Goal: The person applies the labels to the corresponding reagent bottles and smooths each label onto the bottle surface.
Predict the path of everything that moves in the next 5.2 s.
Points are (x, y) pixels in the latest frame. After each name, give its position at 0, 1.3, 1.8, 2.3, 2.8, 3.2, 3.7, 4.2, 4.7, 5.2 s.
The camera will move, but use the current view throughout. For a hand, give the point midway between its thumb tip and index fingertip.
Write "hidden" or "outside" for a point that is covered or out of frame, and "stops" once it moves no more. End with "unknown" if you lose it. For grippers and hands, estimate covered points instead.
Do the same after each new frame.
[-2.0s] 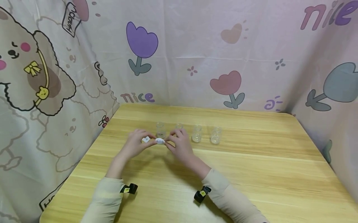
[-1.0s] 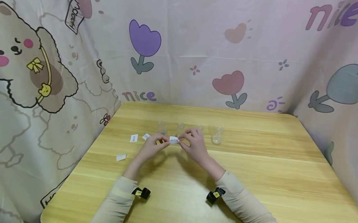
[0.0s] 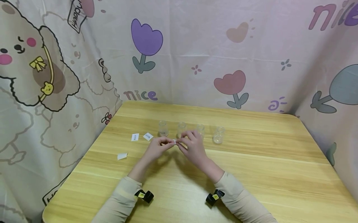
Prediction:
white printed label: (175, 142) (177, 141) (178, 139) (179, 136) (181, 134) (182, 134) (181, 134) (181, 134) (181, 134) (186, 130)
blank white backing paper: hidden hidden (173, 139) (172, 137) (168, 133) (157, 128) (139, 135) (131, 148) stops
left hand: (171, 144) (168, 144) (165, 143) (163, 140) (158, 136) (148, 132) (128, 137) (121, 148) (120, 150) (136, 137)
right hand: (172, 144) (178, 141) (179, 140) (180, 138) (183, 136) (183, 135) (182, 136) (182, 136) (182, 135) (187, 131)

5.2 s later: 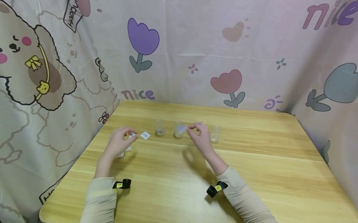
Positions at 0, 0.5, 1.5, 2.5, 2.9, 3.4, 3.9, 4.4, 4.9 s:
left hand: (133, 136) (161, 130) (176, 129) (175, 128) (174, 129) (170, 128) (175, 129) (175, 127) (171, 127)

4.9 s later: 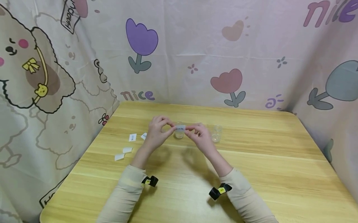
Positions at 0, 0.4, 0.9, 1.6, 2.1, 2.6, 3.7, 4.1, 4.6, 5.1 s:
white printed label: (181, 128) (179, 134) stops
left hand: (171, 128) (170, 135) (171, 138) (170, 137) (171, 135) (170, 134) (171, 132) stops

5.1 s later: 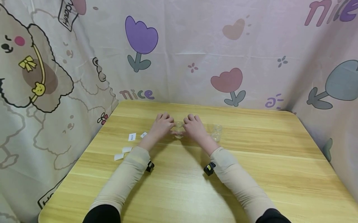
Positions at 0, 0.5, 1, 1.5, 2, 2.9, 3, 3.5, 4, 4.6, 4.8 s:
left hand: (171, 131) (170, 131) (170, 131) (170, 131) (170, 131) (170, 130) (170, 129) (156, 122) (137, 120) (130, 128) (132, 130)
right hand: (181, 132) (180, 131) (180, 131) (180, 132) (179, 133) (181, 132) (182, 132) (184, 127) (179, 126) (157, 133) (153, 136)

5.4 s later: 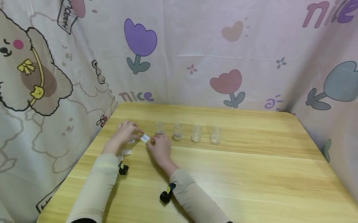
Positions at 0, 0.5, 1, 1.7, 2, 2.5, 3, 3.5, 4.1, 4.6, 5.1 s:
white printed label: (145, 138) (145, 138) (145, 139) (145, 140) (144, 141) (146, 143) (152, 141) (161, 138) (176, 135) (185, 138) (190, 139)
left hand: (138, 137) (138, 137) (138, 138) (137, 141) (136, 143) (138, 145) (144, 142) (153, 139) (169, 137) (178, 141) (185, 141)
right hand: (143, 142) (142, 143) (142, 143) (142, 143) (141, 144) (144, 144) (150, 143) (159, 140) (175, 137) (184, 141) (191, 143)

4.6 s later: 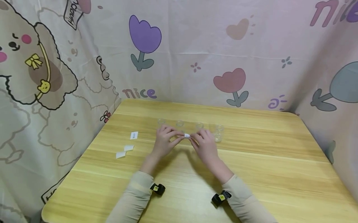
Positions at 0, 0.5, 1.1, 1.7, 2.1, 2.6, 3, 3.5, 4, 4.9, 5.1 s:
white printed label: (187, 136) (193, 137) (197, 136) (198, 137) (198, 136) (199, 135) (199, 135) (201, 135) (198, 134) stops
left hand: (180, 138) (187, 139) (193, 139) stops
right hand: (186, 139) (193, 140) (196, 137) (196, 140) (199, 139) (201, 137) (202, 137) (201, 138) (199, 136) (195, 138) (194, 138)

